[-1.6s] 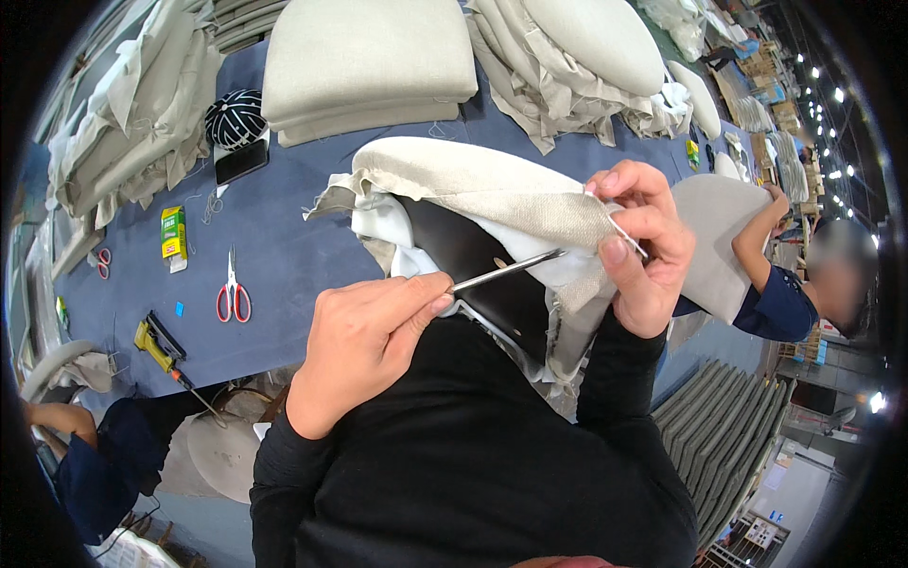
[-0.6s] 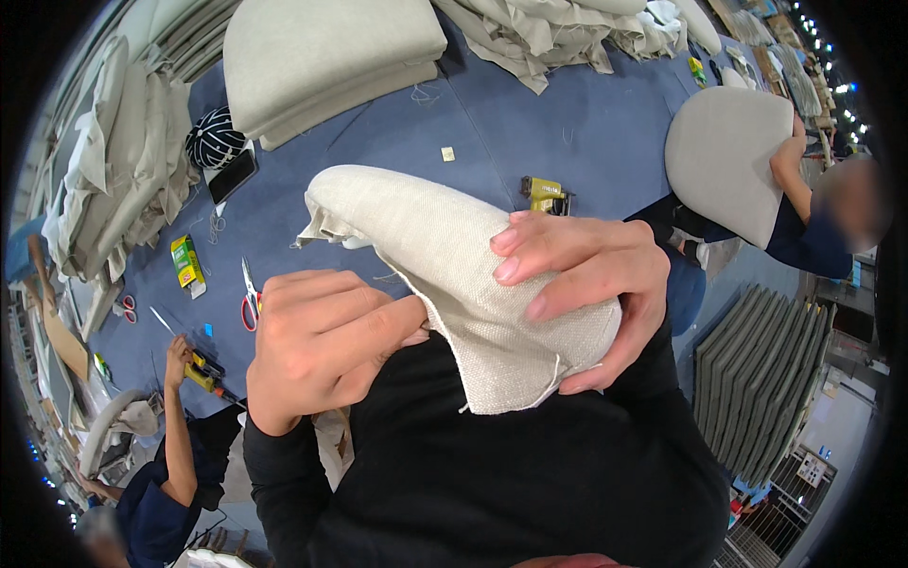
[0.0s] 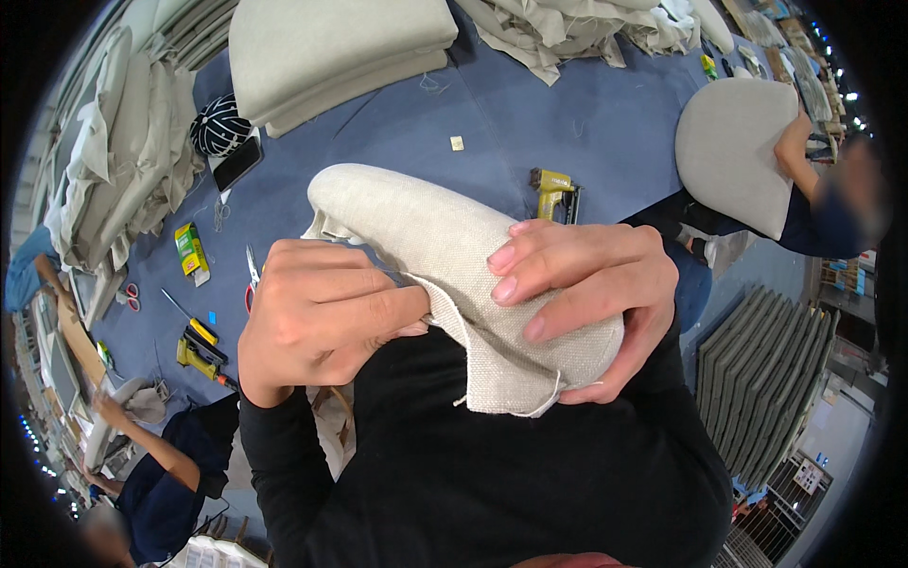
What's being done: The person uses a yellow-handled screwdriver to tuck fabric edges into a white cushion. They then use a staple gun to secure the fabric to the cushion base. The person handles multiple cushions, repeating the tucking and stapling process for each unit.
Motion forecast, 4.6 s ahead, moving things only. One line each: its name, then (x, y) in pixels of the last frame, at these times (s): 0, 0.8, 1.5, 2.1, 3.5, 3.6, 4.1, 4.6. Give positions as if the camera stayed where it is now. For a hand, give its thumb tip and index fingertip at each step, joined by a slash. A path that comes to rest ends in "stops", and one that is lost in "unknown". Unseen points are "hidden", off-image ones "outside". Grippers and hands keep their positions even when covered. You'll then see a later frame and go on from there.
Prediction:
white cushion with loose fabric and black base: (468, 277) (506, 209) (450, 262) (415, 269) (565, 243) (551, 235) (503, 258) (478, 167)
yellow-handled screwdriver: hidden hidden (310, 291) (243, 463) (349, 195) stops
left hand: (410, 331)/(412, 301) (311, 283)/(313, 285) (316, 283)/(311, 282) (221, 476)/(206, 428) (565, 309)/(593, 153) (543, 295)/(549, 150) (519, 322)/(515, 173) (348, 197)/(309, 167)
right hand: (553, 382)/(535, 329) (543, 328)/(569, 153) (501, 289)/(511, 158) (436, 325)/(411, 186) (648, 231)/(572, 147) (651, 215)/(568, 139) (624, 237)/(549, 148) (649, 145)/(648, 101)

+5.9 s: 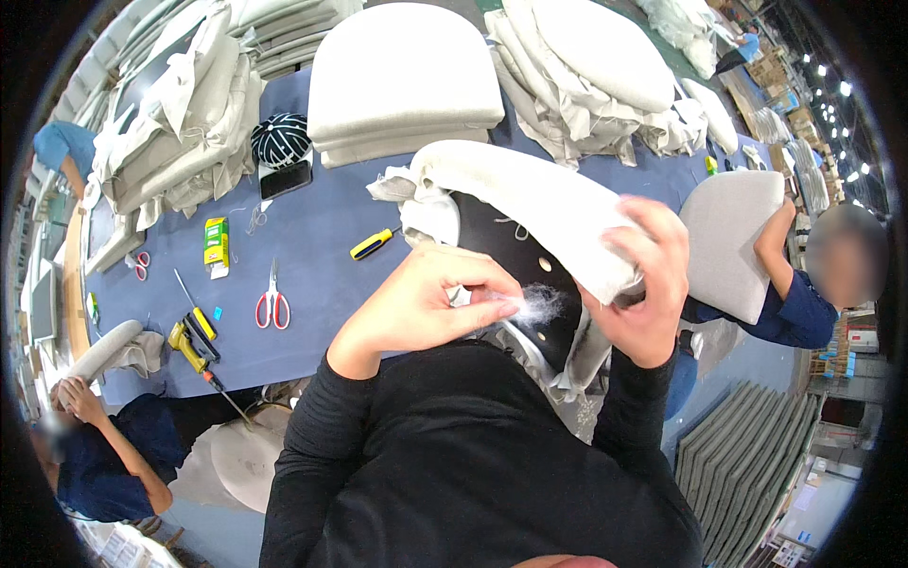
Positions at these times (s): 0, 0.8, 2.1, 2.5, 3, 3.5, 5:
white cushion with loose fabric and black base: (518, 241) (506, 245) (545, 234) (542, 234) (543, 243) (549, 243) (522, 263)
yellow-handled screwdriver: (386, 236) (387, 233) (502, 273) (497, 264) (487, 280) (485, 279) (438, 282)
left hand: (506, 311)/(509, 300) (388, 236)/(375, 213) (471, 298)/(486, 262) (467, 282)/(486, 248) (457, 295)/(473, 262) (454, 297)/(469, 264) (425, 294)/(445, 261)
right hand: (595, 265)/(616, 223) (630, 220)/(632, 214) (649, 217)/(649, 217) (640, 246)/(641, 235) (658, 227)/(640, 222) (646, 260)/(643, 225) (567, 347)/(611, 300)

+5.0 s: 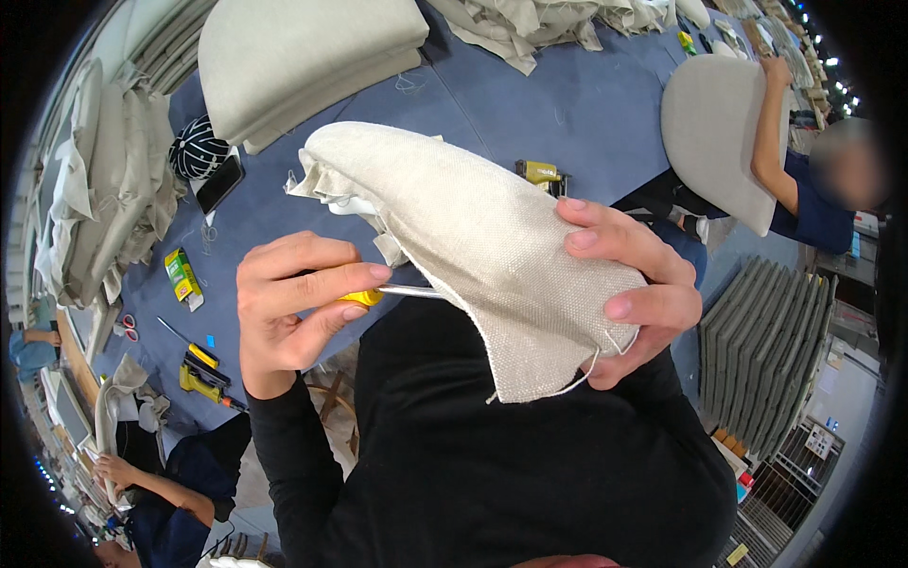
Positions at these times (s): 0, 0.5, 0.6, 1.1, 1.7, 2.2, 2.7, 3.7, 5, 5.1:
white cushion with loose fabric and black base: (475, 248) (479, 238) (477, 237) (476, 265) (389, 234) (371, 325) (394, 322) (377, 207) (378, 200) (384, 199)
yellow-handled screwdriver: (380, 290) (373, 299) (367, 295) (296, 281) (272, 295) stops
left hand: (367, 316)/(376, 269) (360, 323)/(365, 277) (358, 321)/(360, 277) (294, 296)/(289, 284) (330, 546)/(374, 390) outside/(668, 428) (174, 394)/(163, 352) (344, 296)/(305, 281) (335, 228)/(303, 209) (333, 226)/(302, 208)
right hand: (558, 337)/(607, 298) (554, 331)/(621, 295) (553, 332)/(622, 293) (508, 366)/(571, 240) (462, 272)/(502, 123) (408, 370)/(384, 260) (493, 264)/(478, 224) (471, 231)/(488, 191) (407, 130)/(421, 104) (437, 149)/(456, 124)

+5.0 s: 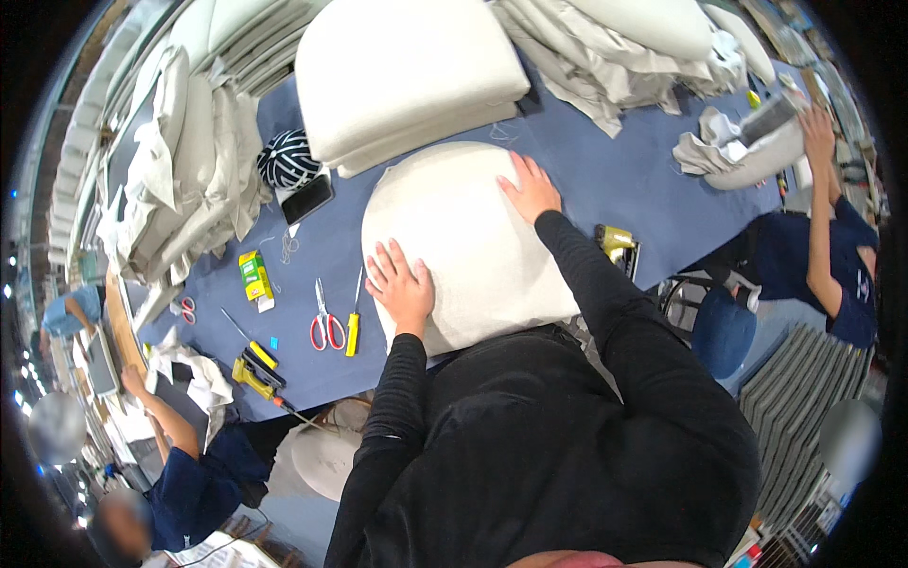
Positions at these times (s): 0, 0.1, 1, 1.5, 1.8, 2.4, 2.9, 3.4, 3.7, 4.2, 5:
white cushion with loose fabric and black base: (465, 244) (470, 244) (465, 250) (466, 256) (463, 252) (497, 260) (464, 249) (458, 242) (454, 249) (488, 270) (494, 271)
left hand: (420, 263)/(391, 240) (419, 262)/(391, 239) (359, 311)/(379, 310) (368, 304)/(384, 302) (367, 300)/(382, 294) (420, 254)/(442, 210) (369, 293)/(355, 279) (351, 314)/(365, 305) (350, 317)/(366, 307) (417, 342)/(437, 316) (446, 250)/(410, 192)
right hand: (500, 181)/(515, 156) (526, 205)/(545, 181) (565, 318)/(577, 269) (574, 321)/(586, 270) (574, 317)/(586, 268) (564, 309)/(594, 271) (596, 286)/(592, 262) (584, 250)/(556, 256) (571, 250)/(550, 256) (579, 313)/(600, 262) (575, 265)/(583, 240)

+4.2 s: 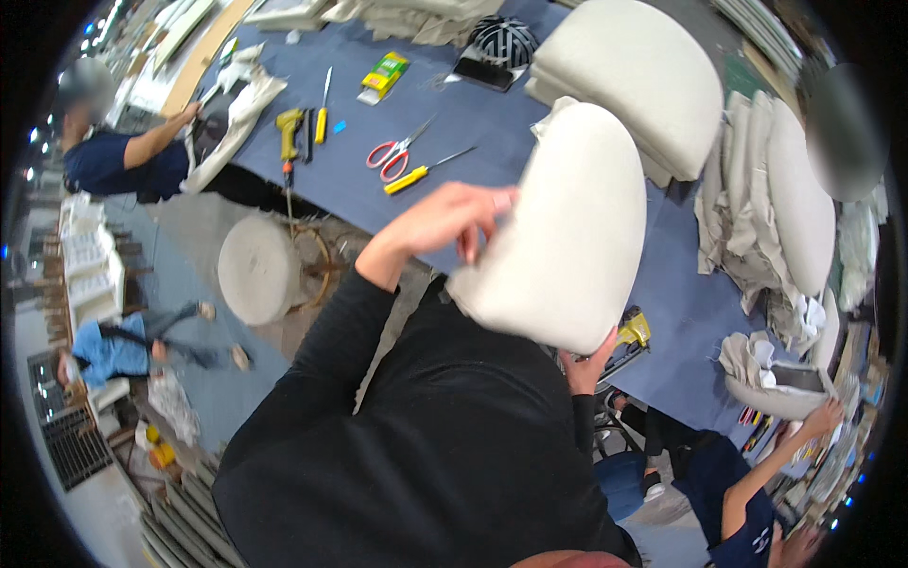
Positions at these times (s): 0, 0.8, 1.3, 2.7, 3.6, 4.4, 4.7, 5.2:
white cushion with loose fabric and black base: (560, 234) (598, 218) (591, 234) (680, 243) (694, 255) (648, 196) (661, 215) (656, 225)
yellow staple gun: (629, 338) (629, 338) (629, 338) (725, 328) (682, 378) (730, 298) (723, 311) (756, 358)
left hand: (500, 202)/(521, 209) (594, 167)/(612, 116) (575, 210)/(620, 162) (745, 262)/(763, 235) (717, 302)/(735, 253) (770, 212)/(728, 181) (757, 250)/(763, 214) (736, 261)/(755, 230)
right hand: (564, 346)/(615, 326) (614, 298)/(633, 289) (575, 313)/(586, 307) (687, 291)/(727, 293) (648, 357)/(685, 354) (697, 262)/(731, 265) (693, 278)/(720, 274) (721, 320)/(759, 318)

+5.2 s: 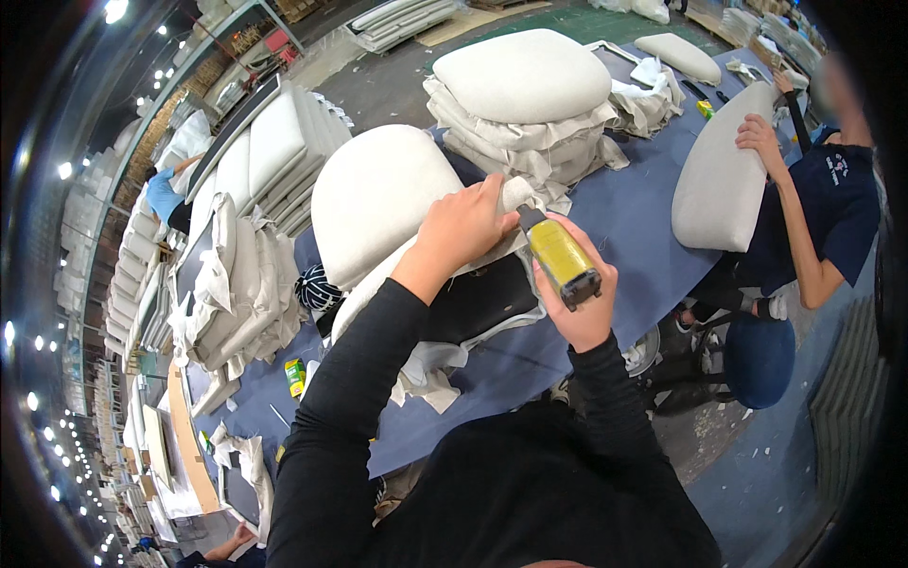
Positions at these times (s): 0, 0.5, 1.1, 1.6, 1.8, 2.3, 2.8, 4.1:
white cushion with loose fabric and black base: (454, 291) (463, 292) (449, 294) (450, 296) (454, 292) (447, 283) (450, 282) (437, 284)
yellow staple gun: (559, 260) (564, 262) (536, 282) (530, 289) (552, 287) (522, 275) (540, 254) (489, 274)
left hand: (516, 216)/(498, 180) (515, 225)/(502, 196) (489, 176)/(483, 191) (508, 213)/(485, 186) (517, 219)/(490, 190) (494, 193)/(494, 170) (491, 216)/(508, 168) (458, 183)/(454, 168)
right hand: (542, 267)/(552, 221) (547, 272)/(557, 226) (521, 290)/(530, 246) (515, 297)/(523, 262) (529, 293)/(539, 257) (507, 284)/(516, 244) (522, 262)/(533, 220) (478, 284)/(484, 247)

